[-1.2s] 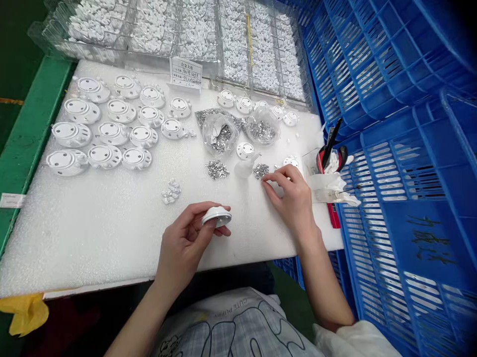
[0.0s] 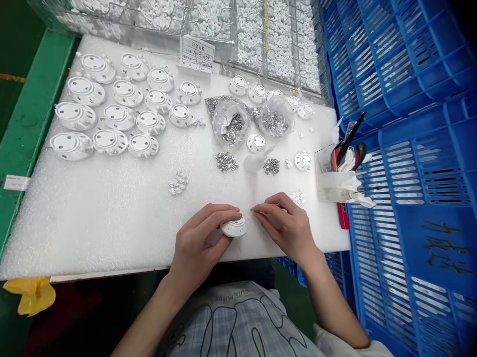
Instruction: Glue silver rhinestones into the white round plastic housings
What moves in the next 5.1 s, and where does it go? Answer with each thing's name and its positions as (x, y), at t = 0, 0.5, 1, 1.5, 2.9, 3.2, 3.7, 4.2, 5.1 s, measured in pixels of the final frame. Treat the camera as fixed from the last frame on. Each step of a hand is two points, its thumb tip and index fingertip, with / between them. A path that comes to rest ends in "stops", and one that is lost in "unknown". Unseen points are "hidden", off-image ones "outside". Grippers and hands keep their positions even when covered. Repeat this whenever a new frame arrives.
white round plastic housing: (234, 227) (233, 225) (235, 224) (236, 226) (244, 229) (245, 227) (241, 225) (223, 213) (230, 210)
translucent glue bottle: (254, 162) (254, 162) (254, 162) (254, 162) (254, 162) (254, 162) (254, 162) (296, 162) (301, 203)
left hand: (231, 223)/(244, 221) (229, 220)/(242, 218) (228, 222)/(243, 218) (232, 221)/(245, 220) (243, 235)/(251, 222) (249, 238)/(252, 222) (249, 242)/(247, 213) (227, 231)/(224, 206) (242, 222)/(229, 205)
right hand: (257, 211)/(252, 212) (256, 207)/(253, 212) (253, 208)/(249, 213) (251, 222)/(250, 225) (250, 224)/(250, 222) (248, 219)/(250, 218) (246, 210)/(251, 209) (280, 164)/(281, 161) (288, 193)/(289, 217)

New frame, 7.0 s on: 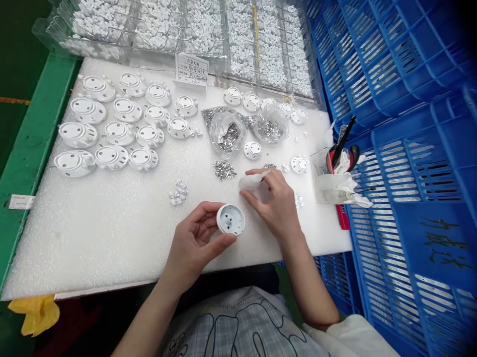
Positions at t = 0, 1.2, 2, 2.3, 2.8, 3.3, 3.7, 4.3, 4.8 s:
white round plastic housing: (231, 220) (228, 222) (230, 222) (230, 221) (226, 220) (229, 221) (236, 228) (230, 232) (234, 239)
translucent glue bottle: (253, 182) (248, 183) (248, 183) (248, 183) (248, 183) (248, 183) (248, 183) (248, 183) (278, 181)
thin metal rod: hidden hidden (275, 202) (334, 209) (391, 208) (354, 199) stops
left hand: (240, 238)/(227, 213) (238, 235)/(226, 214) (244, 237)/(227, 216) (241, 235)/(227, 215) (238, 230)/(223, 210) (241, 236)/(228, 213) (240, 242)/(240, 218) (235, 234)/(239, 226) (235, 238)/(239, 242)

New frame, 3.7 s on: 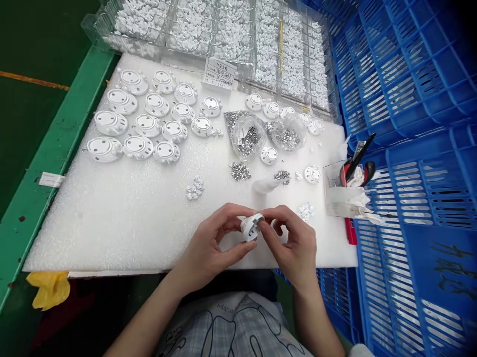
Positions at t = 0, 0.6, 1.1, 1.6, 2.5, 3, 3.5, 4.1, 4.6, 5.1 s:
white round plastic housing: (252, 227) (245, 230) (247, 238) (243, 233) (243, 232) (246, 234) stops
translucent glue bottle: (264, 186) (264, 186) (297, 186) (294, 175) (309, 206) (299, 214) (299, 214) (299, 212) (300, 213) (303, 211)
left hand: (255, 241)/(258, 218) (249, 233)/(255, 225) (247, 237)/(253, 241) (248, 230)/(252, 234) (241, 227)/(251, 226) (245, 227)/(256, 229) stops
right hand: (258, 221)/(255, 218) (265, 190)/(272, 179) (280, 187)/(286, 179) (286, 178)/(282, 172) (317, 187)/(308, 216) (298, 198)/(298, 227) (298, 197)/(299, 226) (298, 196)/(298, 226) (301, 195)/(300, 223) (303, 193)/(301, 223)

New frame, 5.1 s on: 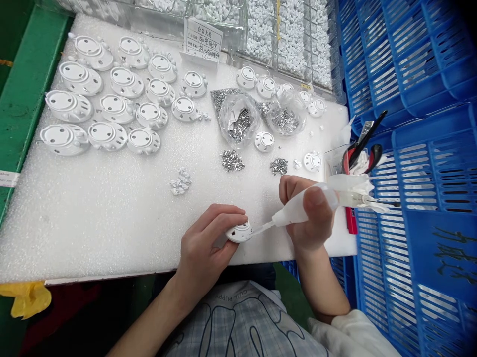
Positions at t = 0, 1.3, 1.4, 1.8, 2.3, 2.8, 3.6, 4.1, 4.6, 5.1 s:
translucent glue bottle: (303, 206) (298, 203) (297, 204) (297, 204) (306, 198) (275, 151) (264, 153) stops
right hand: (303, 186)/(300, 219) (287, 191)/(294, 217) (283, 192)/(295, 218) (280, 191)/(296, 217) (308, 178)/(305, 208) (264, 161)/(265, 150) (259, 164)/(264, 171) (246, 177)/(240, 174) (244, 174)/(239, 174) (239, 173)/(237, 177)

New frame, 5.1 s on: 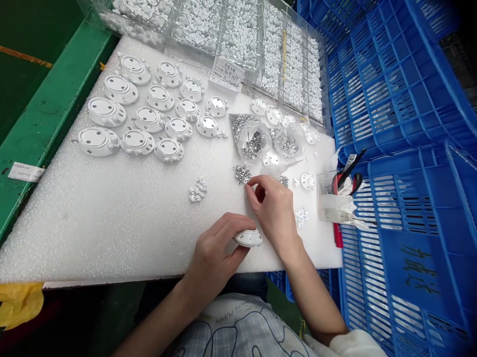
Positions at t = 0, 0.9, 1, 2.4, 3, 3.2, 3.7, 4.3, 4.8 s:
thin metal rod: (367, 220) (367, 220) (367, 220) (367, 220) (380, 226) (430, 233) (313, 214) (383, 221) (414, 230)
tiny silver rhinestone stud: (245, 184) (254, 206) (254, 207) (262, 220) stops
left hand: (248, 233)/(257, 233) (248, 230)/(258, 230) (248, 230)/(259, 229) (248, 237)/(267, 228) (249, 238)/(269, 230) (251, 239)/(270, 232) (252, 237)/(270, 231) (250, 238)/(268, 232) (249, 234)/(259, 225)
right hand: (249, 186)/(246, 189) (258, 207)/(255, 211) (258, 208)/(256, 213) (422, 234)/(397, 233) (397, 219)/(390, 232) (462, 240)/(433, 256) (335, 203)/(324, 216) (411, 220)/(395, 240) (435, 235)/(417, 247)

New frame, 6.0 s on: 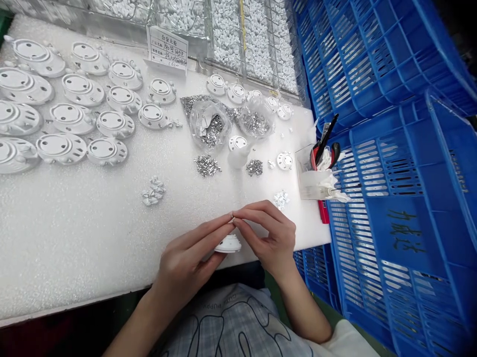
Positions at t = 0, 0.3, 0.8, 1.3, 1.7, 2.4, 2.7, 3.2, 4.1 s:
white round plastic housing: (227, 244) (231, 242) (219, 239) (218, 239) (219, 240) (220, 238) stops
tiny silver rhinestone stud: (233, 215) (234, 218) (233, 237) (229, 240) (229, 239) (232, 239) stops
left hand: (221, 237)/(240, 226) (224, 238)/(238, 228) (216, 229)/(227, 225) (214, 228)/(227, 225) (213, 230)/(229, 226) (213, 227)/(228, 225) (214, 228)/(228, 225) (218, 226)/(228, 224) (214, 225)/(228, 224)
right hand: (236, 217)/(231, 217) (237, 214)/(235, 220) (235, 237)/(232, 241) (232, 239)/(228, 244) (233, 239)/(225, 244) (234, 239)/(233, 240) (233, 237)/(231, 242) (232, 236)/(230, 242) (234, 236)/(235, 239)

